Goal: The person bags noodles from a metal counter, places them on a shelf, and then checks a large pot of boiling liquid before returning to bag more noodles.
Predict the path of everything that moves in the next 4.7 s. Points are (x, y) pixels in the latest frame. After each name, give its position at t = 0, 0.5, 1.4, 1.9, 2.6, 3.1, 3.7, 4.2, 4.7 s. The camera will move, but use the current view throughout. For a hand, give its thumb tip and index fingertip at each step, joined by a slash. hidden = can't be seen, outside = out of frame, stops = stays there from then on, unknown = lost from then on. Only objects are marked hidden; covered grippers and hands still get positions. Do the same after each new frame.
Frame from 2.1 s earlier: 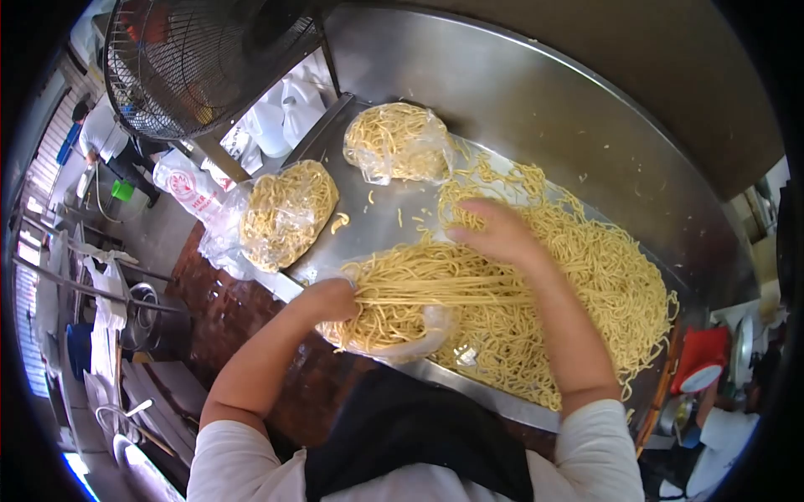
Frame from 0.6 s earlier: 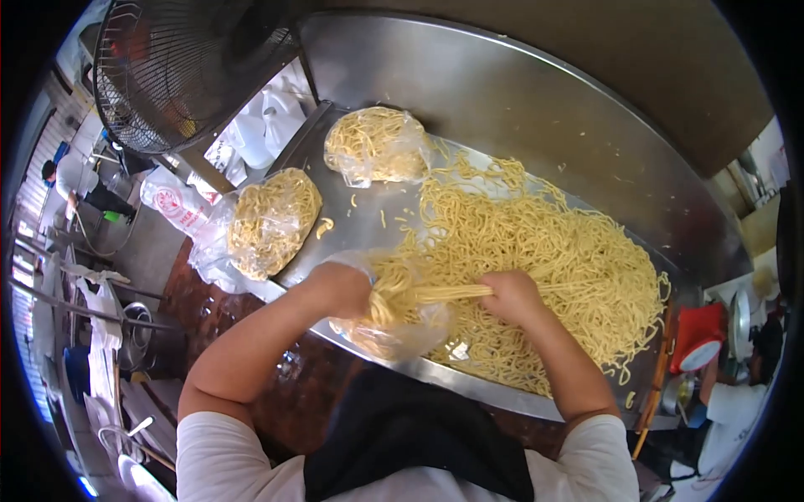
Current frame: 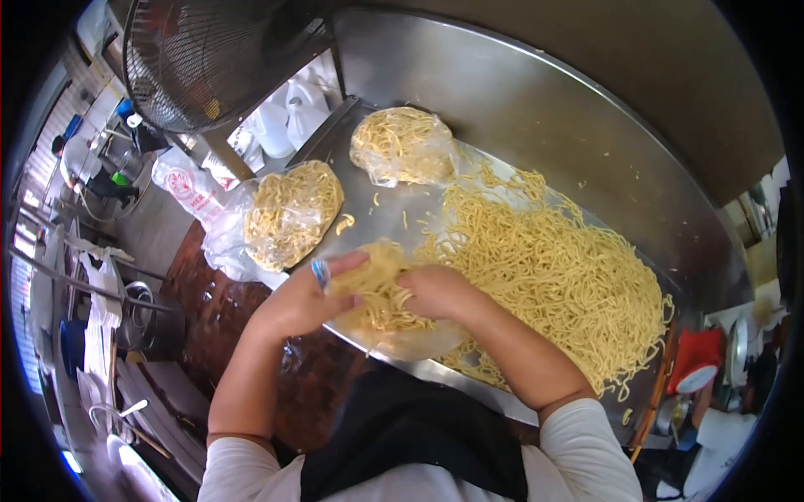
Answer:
clear plastic bag of noodles: (392, 311) (360, 300) (371, 298) (374, 296) (380, 314) (382, 292) (373, 244) (404, 118) (410, 125)
left hand: (361, 288)/(363, 258) (241, 272)/(281, 266) (436, 267)/(437, 263) (316, 296)/(310, 288) (325, 265)/(350, 235) (384, 307)/(386, 256) (345, 97)/(355, 106) (431, 48)/(432, 54) (426, 79)/(405, 52)
right hand: (407, 294)/(402, 286) (392, 273)/(393, 253) (435, 272)/(435, 280) (515, 272)/(529, 270) (349, 286)/(351, 270) (409, 284)/(444, 293) (517, 319)/(516, 320) (478, 341)/(490, 323) (512, 354)/(536, 321)

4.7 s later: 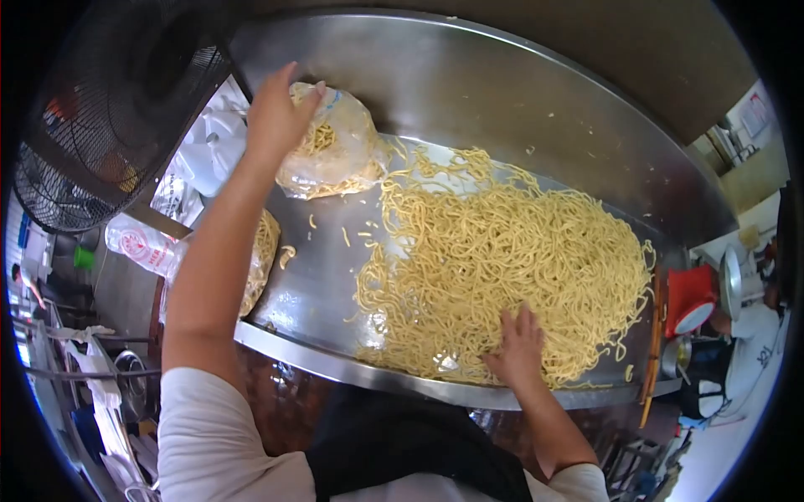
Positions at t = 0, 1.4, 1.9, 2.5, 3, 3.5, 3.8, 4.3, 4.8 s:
clear plastic bag of noodles: (329, 132) (310, 138) stops
pile of loose yellow noodles: (502, 270) (517, 265) (515, 266) (501, 257) (475, 256) stops
left hand: (319, 87)/(292, 62) (484, 252)/(485, 230) (464, 222)/(447, 206) (447, 285)/(440, 251) (395, 374)/(375, 345) (375, 498)/(351, 488) outside outside unknown
right hand: (490, 350)/(507, 313) (630, 309)/(636, 299) (625, 262)/(631, 252) (567, 265)/(576, 246) (508, 309)/(515, 282) (443, 385)/(437, 377) (417, 379)/(412, 367) (348, 471)/(336, 466) unknown

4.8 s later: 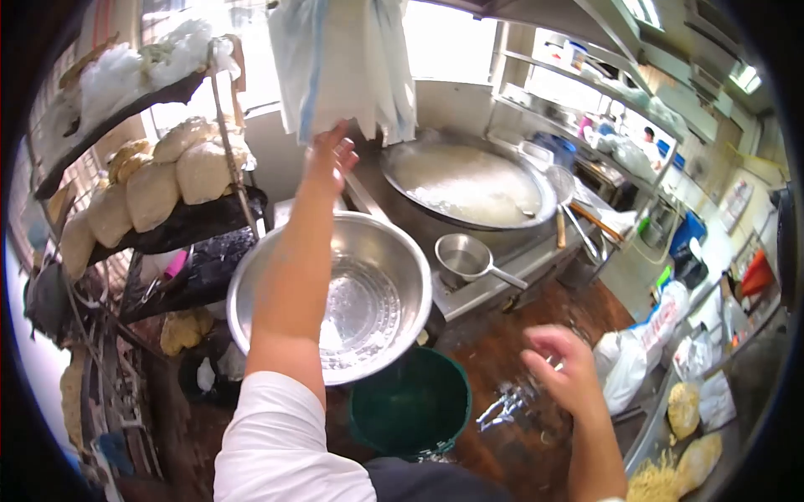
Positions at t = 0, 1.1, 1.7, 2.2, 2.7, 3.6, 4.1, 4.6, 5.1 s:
clear plastic bag of noodles: hidden hidden (361, 102) (376, 238) (564, 344) (650, 467) (657, 491) (676, 482) (682, 487)

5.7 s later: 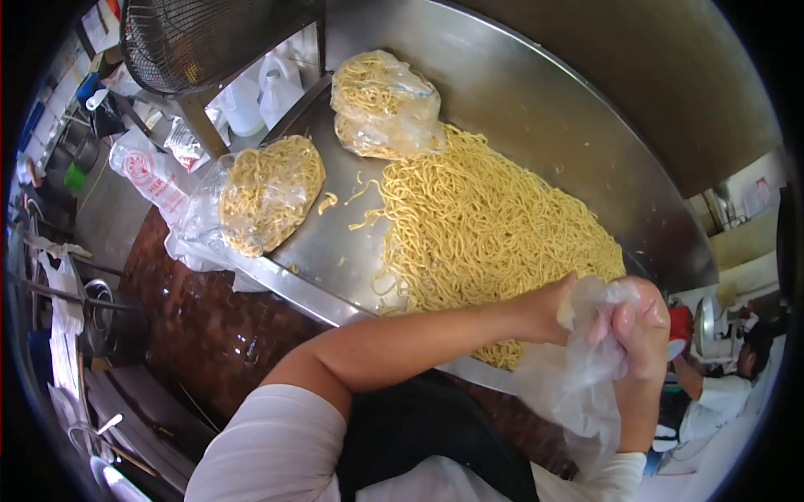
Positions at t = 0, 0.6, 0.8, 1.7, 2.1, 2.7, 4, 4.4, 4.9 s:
clear plastic bag of noodles: (578, 370) (557, 304) (559, 309) (546, 360) (500, 342) (507, 318) (500, 326) (492, 326) (433, 271)
pile of loose yellow noodles: (490, 232) (490, 232) (490, 232) (490, 232) (493, 226) (508, 217) (590, 260) stops
left hand: (570, 323)/(576, 276) (489, 253)/(494, 245) (486, 273)/(478, 266) (486, 309)/(504, 321) (441, 296)/(465, 303) (432, 248)/(441, 251) (429, 251)/(438, 256) (457, 237)/(460, 241) (395, 240)/(388, 230)
right hand: (623, 300)/(607, 294) (641, 266)/(634, 272) (646, 238)/(635, 245) (538, 272)/(545, 233) (464, 239)/(472, 185) (480, 271)/(474, 258) (494, 297)/(477, 276) (467, 287)/(466, 264) (455, 296)/(444, 268)

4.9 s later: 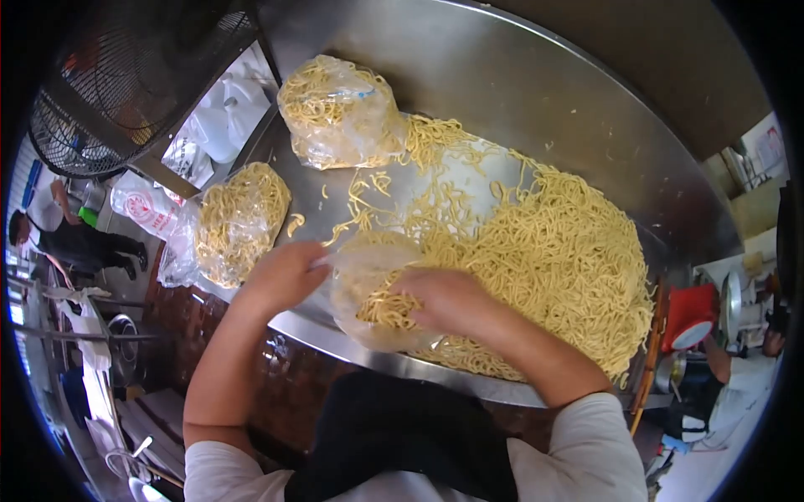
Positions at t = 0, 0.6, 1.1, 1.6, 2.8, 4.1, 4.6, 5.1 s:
clear plastic bag of noodles: (383, 295) (405, 298) (396, 304) (382, 303) (387, 282) (415, 297) (392, 296) (401, 293)
pile of loose yellow noodles: (553, 270) (553, 270) (545, 282) (550, 284) (566, 284) (566, 280) (578, 265) (577, 270)
left hand: (334, 269)/(331, 257) (452, 318)/(461, 261) (377, 293)/(376, 281) (338, 276)/(333, 258) (464, 280)/(463, 265) (426, 300)/(426, 278) (345, 301)/(335, 294) (325, 268)/(344, 266)
right hand: (417, 316)/(402, 286) (432, 270)/(432, 257) (567, 265)/(570, 252) (515, 284)/(513, 231) (387, 317)/(385, 292) (586, 283)/(583, 269) (501, 265)/(507, 233) (462, 325)/(458, 295)

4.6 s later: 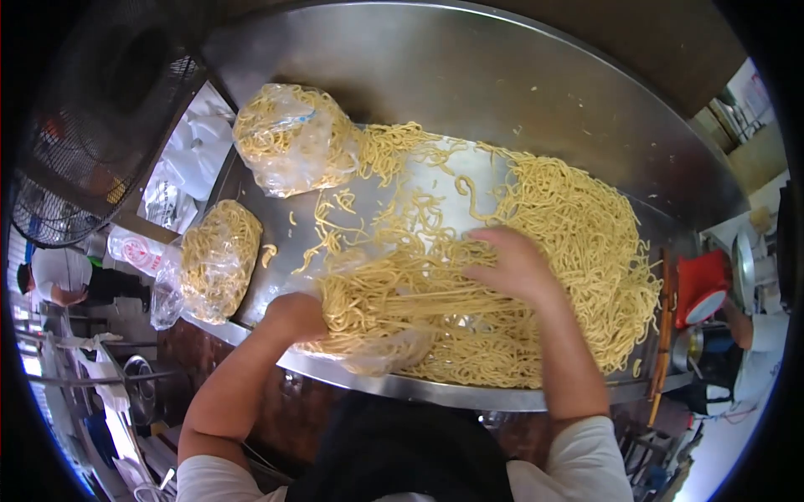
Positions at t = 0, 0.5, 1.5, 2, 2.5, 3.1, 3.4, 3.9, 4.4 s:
clear plastic bag of noodles: (364, 316) (352, 320) (353, 316) (352, 322) (323, 326) (285, 337) (287, 344) (291, 337) (186, 343)
pile of loose yellow noodles: (553, 264) (551, 269) (551, 269) (542, 284) (530, 277) stops
left hand: (316, 328)/(308, 320) (271, 304)/(295, 298) (422, 355)/(433, 329) (308, 318)/(295, 302) (213, 324)/(239, 307) (166, 325)/(217, 295) (185, 341)/(228, 299) (254, 311)/(274, 324) (116, 342)/(151, 325)
right hand: (468, 273)/(472, 237) (440, 338)/(432, 307) (488, 291)/(486, 279) (539, 256)/(549, 233) (430, 331)/(429, 314) (333, 313)/(368, 301) (349, 339)/(408, 339) (429, 219)/(435, 206) (478, 221)/(485, 218)

